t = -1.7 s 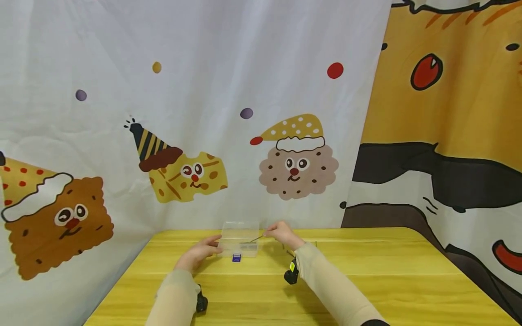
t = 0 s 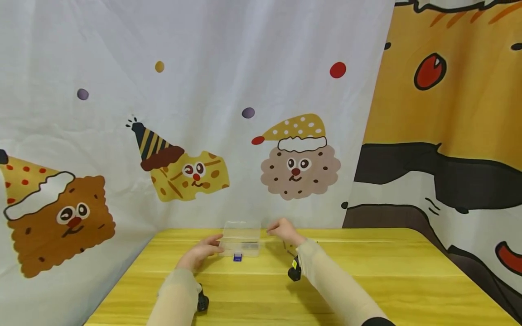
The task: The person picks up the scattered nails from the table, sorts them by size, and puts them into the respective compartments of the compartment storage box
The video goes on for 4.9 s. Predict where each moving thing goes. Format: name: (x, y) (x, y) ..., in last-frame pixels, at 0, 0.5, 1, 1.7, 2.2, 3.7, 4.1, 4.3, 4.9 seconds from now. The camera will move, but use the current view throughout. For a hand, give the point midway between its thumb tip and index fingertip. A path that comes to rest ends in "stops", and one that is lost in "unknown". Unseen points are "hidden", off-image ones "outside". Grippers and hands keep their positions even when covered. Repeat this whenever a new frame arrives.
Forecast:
right hand: (269, 233) (291, 234) (294, 247) (292, 253) (295, 252) (301, 256) (302, 253) stops

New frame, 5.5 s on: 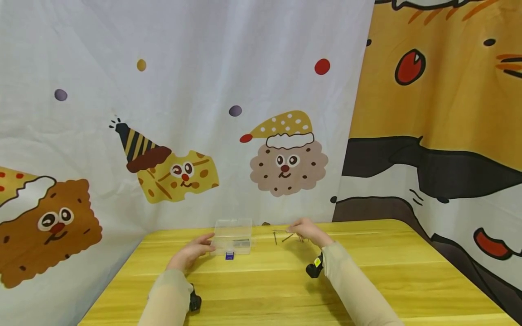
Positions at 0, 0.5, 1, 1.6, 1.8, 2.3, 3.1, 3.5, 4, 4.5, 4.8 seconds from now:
long metal nail: (281, 232) (271, 224) (259, 226) (248, 233) (246, 235) (241, 240) hidden hidden hidden hidden hidden
right hand: (288, 231) (278, 226) (268, 227) (258, 232) (254, 235) (250, 239) (258, 232) (276, 229) (288, 234) (292, 236) (293, 236)

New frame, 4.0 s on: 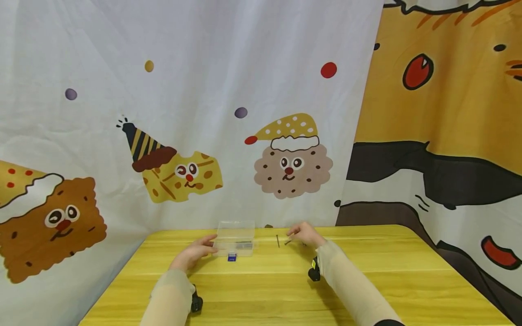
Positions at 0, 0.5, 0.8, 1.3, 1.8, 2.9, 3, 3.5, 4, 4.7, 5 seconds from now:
long metal nail: (290, 241) (290, 241) (290, 240) (288, 243) (287, 243) (282, 225) (281, 225) (272, 227) (258, 230) (247, 235) (244, 238)
right hand: (291, 237) (295, 239) (296, 239) (296, 243) (295, 244) (292, 228) (290, 227) (279, 229) (265, 231) (255, 236) (253, 240)

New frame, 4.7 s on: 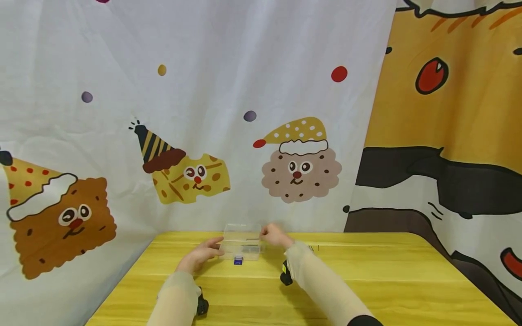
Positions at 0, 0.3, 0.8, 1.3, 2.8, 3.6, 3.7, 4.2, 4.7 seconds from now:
long metal nail: hidden hidden hidden hidden (285, 245) (285, 252) (285, 251) (283, 247) (287, 233)
right hand: (261, 240) (259, 244) (255, 245) (265, 238) (286, 242) (291, 248) (291, 249) (292, 248) (293, 233)

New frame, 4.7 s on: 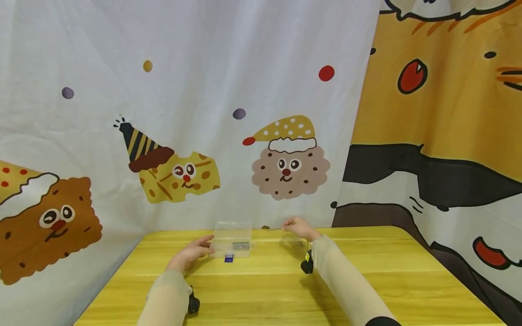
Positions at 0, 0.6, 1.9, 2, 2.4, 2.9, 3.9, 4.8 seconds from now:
long metal nail: (277, 230) (270, 227) (247, 235) (245, 236) (241, 241) (239, 244) hidden hidden
right hand: (283, 229) (278, 227) (254, 233) (253, 234) (247, 239) (247, 241) (281, 227) (308, 235)

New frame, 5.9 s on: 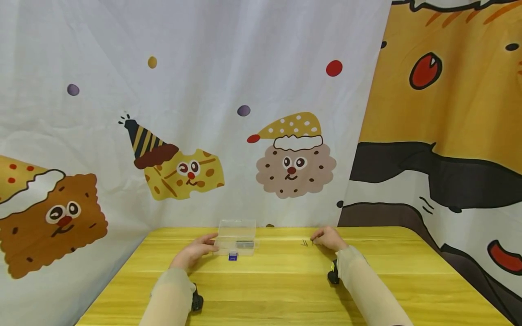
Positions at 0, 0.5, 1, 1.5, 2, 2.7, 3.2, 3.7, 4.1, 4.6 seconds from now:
short metal nail: (313, 243) (312, 243) (315, 242) (311, 232) (304, 227) (291, 231) (281, 236) (270, 240) (262, 240) (254, 242)
right hand: (315, 243) (315, 243) (315, 243) (314, 234) (306, 229) (294, 232) (283, 237) (272, 240) (264, 239) (255, 243)

